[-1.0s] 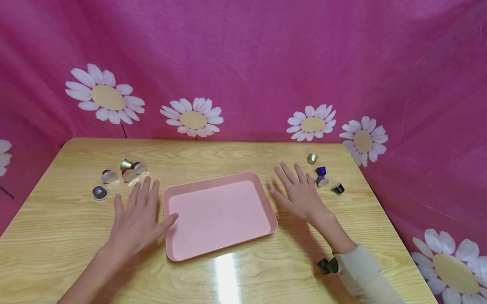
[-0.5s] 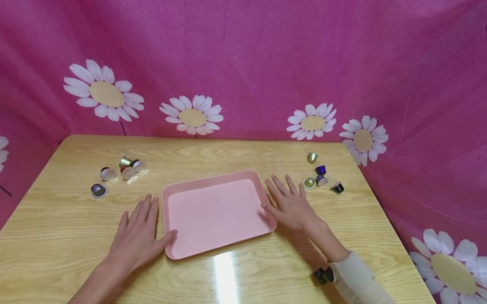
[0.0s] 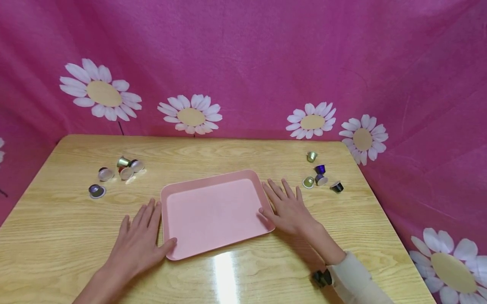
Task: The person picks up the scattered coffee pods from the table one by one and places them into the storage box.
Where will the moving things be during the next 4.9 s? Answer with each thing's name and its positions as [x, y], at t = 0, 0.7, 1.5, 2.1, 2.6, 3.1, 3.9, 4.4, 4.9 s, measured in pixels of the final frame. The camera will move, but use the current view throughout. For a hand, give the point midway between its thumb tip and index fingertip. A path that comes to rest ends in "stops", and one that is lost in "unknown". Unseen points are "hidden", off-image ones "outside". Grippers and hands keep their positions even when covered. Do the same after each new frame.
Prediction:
pink plastic tray: [217, 214] [219, 208] [227, 187] [230, 179] stops
left hand: [175, 217] [177, 211] [186, 186] [189, 177] unknown

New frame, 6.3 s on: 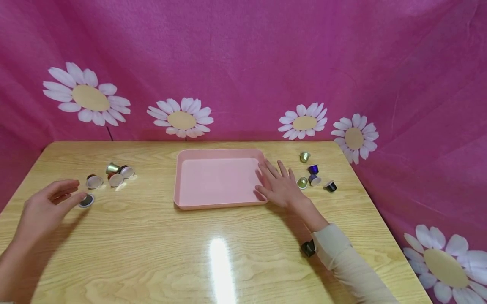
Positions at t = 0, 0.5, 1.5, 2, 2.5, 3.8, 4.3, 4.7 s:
dark blue-grey coffee pod: [86, 200] [86, 200] [86, 199] [87, 201] [93, 191] [167, 163] [194, 157] [210, 158]
left hand: [94, 186] [94, 197] [97, 196] [97, 196] [103, 187] [174, 161] [201, 156] [217, 156]

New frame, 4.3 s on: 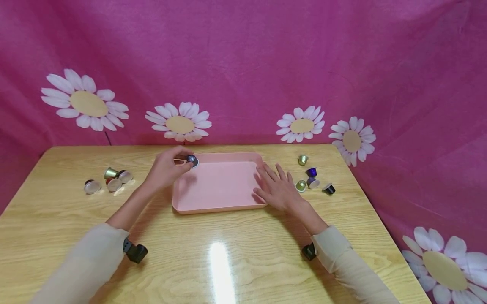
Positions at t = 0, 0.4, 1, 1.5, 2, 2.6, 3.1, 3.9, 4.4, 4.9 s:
dark blue-grey coffee pod: [192, 160] [208, 161] [230, 163] [237, 163] [240, 166] stops
left hand: [199, 159] [215, 159] [237, 162] [243, 161] [246, 164] [246, 164] [247, 165] [244, 162] [242, 162] [235, 160]

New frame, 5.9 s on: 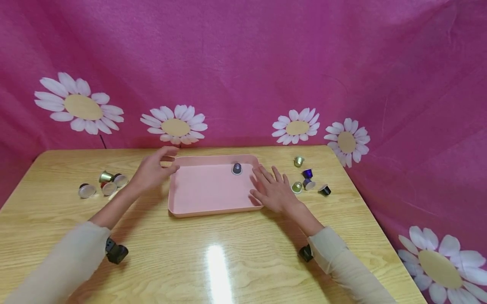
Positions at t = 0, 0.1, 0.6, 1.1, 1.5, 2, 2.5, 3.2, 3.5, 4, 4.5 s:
dark coffee pod with foil lid: [87, 191] [87, 191] [87, 191] [87, 191] [87, 191] [87, 191] [88, 190] [90, 190] [90, 190] [86, 185] [105, 177]
left hand: [185, 158] [177, 158] [137, 162] [107, 170] [92, 176] [94, 183] [97, 185] [99, 185] [98, 185] [97, 180] [115, 174]

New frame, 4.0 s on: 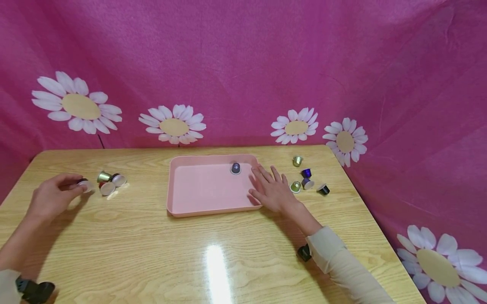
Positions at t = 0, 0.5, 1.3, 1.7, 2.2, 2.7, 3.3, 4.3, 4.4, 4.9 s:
dark coffee pod with foil lid: [84, 185] [103, 176] [143, 169] [158, 167] [180, 166] [198, 165] [216, 166] [222, 165] stops
left hand: [95, 180] [113, 173] [151, 167] [166, 165] [187, 164] [204, 163] [222, 163] [228, 162] stops

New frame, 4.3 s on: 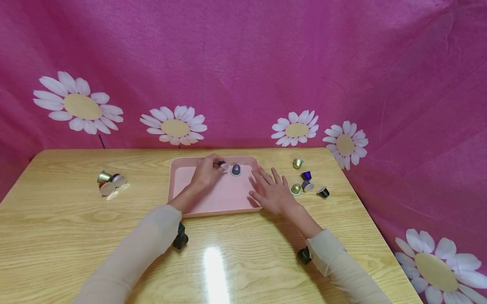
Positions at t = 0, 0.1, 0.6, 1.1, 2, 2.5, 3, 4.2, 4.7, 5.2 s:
left hand: [229, 164] [229, 164] [231, 166] [232, 166] [230, 166] [221, 158] [201, 159] [119, 173] [118, 180] [118, 184]

